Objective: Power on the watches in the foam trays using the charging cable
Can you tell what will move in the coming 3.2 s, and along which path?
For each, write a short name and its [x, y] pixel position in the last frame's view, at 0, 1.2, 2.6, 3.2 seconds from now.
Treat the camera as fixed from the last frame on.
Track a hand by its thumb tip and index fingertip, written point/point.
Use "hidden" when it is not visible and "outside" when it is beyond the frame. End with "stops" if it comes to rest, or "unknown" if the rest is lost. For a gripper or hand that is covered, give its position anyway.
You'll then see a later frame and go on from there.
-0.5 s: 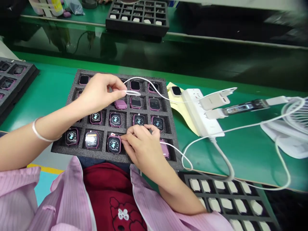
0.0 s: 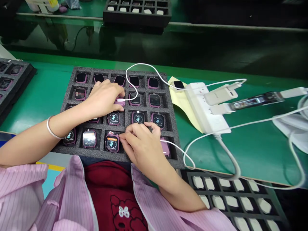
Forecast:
white charging cable: [153, 67] [157, 62] [164, 62] [167, 66]
white charging cable with USB meter: [193, 142] [244, 122] [273, 118] [277, 118]
purple smartwatch: [120, 101] [117, 98] [120, 97] [123, 95]
left hand: [121, 109]/[122, 98] [117, 90]/[112, 98] [120, 89]/[117, 93] [112, 74]/[109, 75]
right hand: [123, 134]/[121, 141] [182, 150]/[172, 152] [173, 139]/[165, 141] [172, 140]/[164, 141]

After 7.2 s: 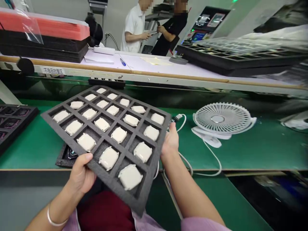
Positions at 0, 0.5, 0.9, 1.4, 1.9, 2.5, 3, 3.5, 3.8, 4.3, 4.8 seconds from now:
white charging cable: [162, 136] [162, 136] [162, 136] [162, 136] [162, 136] [162, 136] [123, 127] [129, 133] hidden hidden hidden
foam tray of white watches: [108, 132] [111, 130] [112, 126] [110, 121] [111, 128] [110, 124] stops
white smartwatch: [101, 90] [87, 103] [88, 101] [88, 97] [85, 102] stops
white smartwatch: [112, 96] [101, 105] [102, 103] [101, 99] [99, 104] stops
white smartwatch: [125, 102] [112, 107] [113, 105] [111, 100] [110, 105] stops
white smartwatch: [139, 109] [123, 108] [124, 106] [121, 101] [121, 106] [119, 110] [120, 109] stops
white smartwatch: [157, 119] [136, 110] [135, 108] [132, 103] [132, 107] hidden hidden [132, 108] stops
white smartwatch: [90, 97] [86, 113] [87, 112] [86, 108] [83, 115] stops
white smartwatch: [102, 104] [99, 115] [100, 114] [98, 111] [97, 118] [97, 115] stops
white smartwatch: [113, 110] [110, 117] [110, 117] [108, 113] [107, 119] [108, 116] stops
white smartwatch: [131, 120] [125, 119] [125, 118] [122, 115] [122, 121] [123, 120] [123, 120] [123, 119] [121, 119] [122, 117] [122, 117]
white smartwatch: [152, 133] [140, 120] [139, 120] [136, 113] [137, 118] stops
white smartwatch: [77, 105] [80, 125] [80, 126] [79, 123] [76, 132] [78, 128] [79, 128] [78, 130] [79, 129] [79, 129] [80, 125]
white smartwatch: [102, 124] [111, 131] [112, 131] [110, 124] [110, 133] [110, 133] [110, 133] [110, 133] [110, 133] [110, 133] [108, 130]
white smartwatch: [87, 142] [111, 149] [112, 147] [112, 138] [112, 150] stops
left hand: [94, 153]/[101, 140] [112, 202]/[126, 198] [62, 131]/[67, 127] [53, 135]/[60, 128] [58, 147]/[58, 140] [79, 110]/[79, 110] [79, 118]/[77, 119] [79, 133]/[74, 129] [83, 128]/[72, 129] [76, 125]/[77, 125] [88, 132]/[89, 129]
right hand: [172, 117]/[152, 119] [143, 118]/[142, 117] [161, 131]/[151, 130] [159, 126]/[145, 127] [163, 134]/[147, 134] [122, 109]/[116, 110] [120, 103]/[125, 110] [122, 121]/[123, 119] [119, 117]/[126, 123] [109, 136]/[106, 132] [109, 125]/[106, 124]

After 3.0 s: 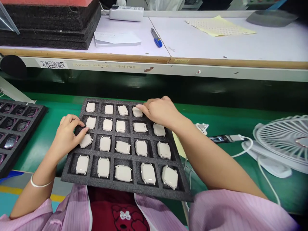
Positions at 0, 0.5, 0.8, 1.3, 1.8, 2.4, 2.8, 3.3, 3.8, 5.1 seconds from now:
white charging cable: [139, 128] [145, 140] hidden hidden hidden hidden hidden hidden [225, 193] [134, 108]
white charging cable with USB meter: [225, 157] [225, 157] [225, 157] [225, 157] [225, 157] [225, 157] [225, 157] [225, 157] [225, 157] [186, 143]
white smartwatch: [124, 173] [124, 173] [124, 173] [124, 173] [124, 173] [128, 170] [125, 167] [123, 169] stops
left hand: [86, 128]/[83, 127] [87, 142]/[81, 137] [91, 138]/[79, 138] [82, 138]/[84, 133] [95, 153]/[97, 145] [130, 169]/[129, 168] [123, 165]/[125, 160] [158, 213]/[169, 191] [154, 228]/outside [75, 111]/[74, 111]
right hand: [138, 106]/[145, 112] [138, 129]/[141, 126] [135, 124]/[144, 131] [120, 149]/[118, 144] [121, 137]/[119, 134] [206, 172]/[190, 163] [189, 166]/[187, 169] [245, 204]/[220, 181] [279, 189]/[299, 195] [168, 109]/[166, 109]

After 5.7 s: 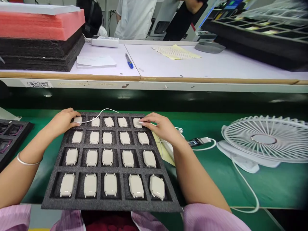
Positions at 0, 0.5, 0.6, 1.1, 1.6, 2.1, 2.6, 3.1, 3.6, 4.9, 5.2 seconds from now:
white charging cable: [108, 109] [90, 112] [92, 114] [100, 111] [95, 114] [113, 108] [115, 106] [115, 105] [111, 109] [111, 109] [111, 105]
white charging cable with USB meter: [200, 150] [199, 150] [202, 150] [199, 149] [196, 151] [198, 150] [197, 150] [195, 148] [193, 149] [189, 148] [181, 145]
left hand: [78, 123]/[80, 117] [77, 113]/[78, 113] [80, 114]/[80, 118] [83, 112]/[82, 122] [83, 115]/[81, 121] [97, 122]/[95, 123] [95, 124]/[96, 122] [95, 123]/[97, 118] [97, 113]/[95, 120] [97, 114]/[94, 122] [95, 114]/[95, 116]
right hand: [142, 122]/[138, 122] [145, 122]/[143, 125] [145, 119]/[142, 123] [145, 119]/[140, 120] [144, 120]/[140, 122] [144, 120]/[140, 122] [145, 118]/[142, 122] [128, 123]/[126, 126] [127, 117]/[123, 118] [118, 116]/[115, 121] [114, 117]/[112, 120]

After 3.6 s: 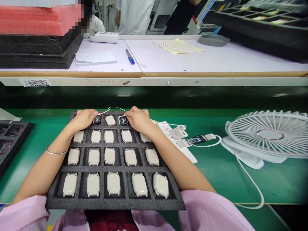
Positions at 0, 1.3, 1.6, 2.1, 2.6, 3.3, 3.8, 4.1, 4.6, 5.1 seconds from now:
white charging cable: [112, 107] [112, 107] [112, 103] [108, 106] [109, 105] [102, 113] [107, 111] [110, 110] [108, 110] [108, 110]
white charging cable with USB meter: [197, 146] [194, 145] [185, 142] [179, 140] [179, 140] [191, 147] [206, 147] [206, 148] [198, 149] [188, 149]
left hand: [98, 112]/[96, 118] [98, 112]/[95, 120] [96, 112]/[96, 114] [98, 107]/[99, 107] [98, 103]/[99, 103] [72, 118]/[72, 118] [79, 138]/[79, 139] [82, 138]/[81, 134] [82, 127]/[80, 134] [82, 129]/[82, 134]
right hand: [129, 115]/[125, 116] [119, 114]/[116, 119] [115, 115]/[113, 118] [102, 121]/[95, 122] [65, 136]/[60, 143] [115, 116]/[115, 121] [141, 120]/[140, 122] [156, 137]/[151, 140] [153, 130]/[147, 132] [148, 133]/[145, 134]

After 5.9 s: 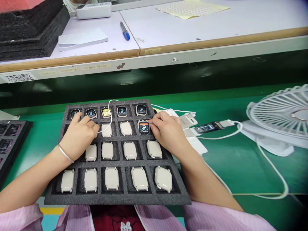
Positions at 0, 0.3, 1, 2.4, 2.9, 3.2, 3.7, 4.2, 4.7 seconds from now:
white charging cable: [111, 101] [110, 100] [111, 99] [109, 100] [112, 101] [119, 108] [121, 108] [122, 104] [118, 107]
white charging cable with USB meter: [202, 137] [205, 136] [190, 137] [188, 141] [192, 147] [182, 149] [178, 147] [181, 147] [174, 148]
white smartwatch: [67, 154] [67, 154] [67, 154] [67, 154] [67, 154] [67, 154] [69, 152] [66, 146] [68, 155]
left hand: [93, 130]/[94, 130] [94, 126]/[94, 120] [92, 123]/[93, 128] [93, 123]/[95, 129] [47, 112]/[51, 110] [59, 150]/[62, 148] [65, 158]/[70, 156] [62, 150]/[70, 143] [67, 152]/[74, 154]
right hand: [151, 122]/[146, 124] [155, 116]/[150, 120] [134, 120]/[130, 124] [114, 130]/[112, 134] [114, 126]/[109, 128] [113, 130]/[108, 133] [117, 126]/[115, 129] [116, 125]/[113, 128] [106, 131]/[113, 128]

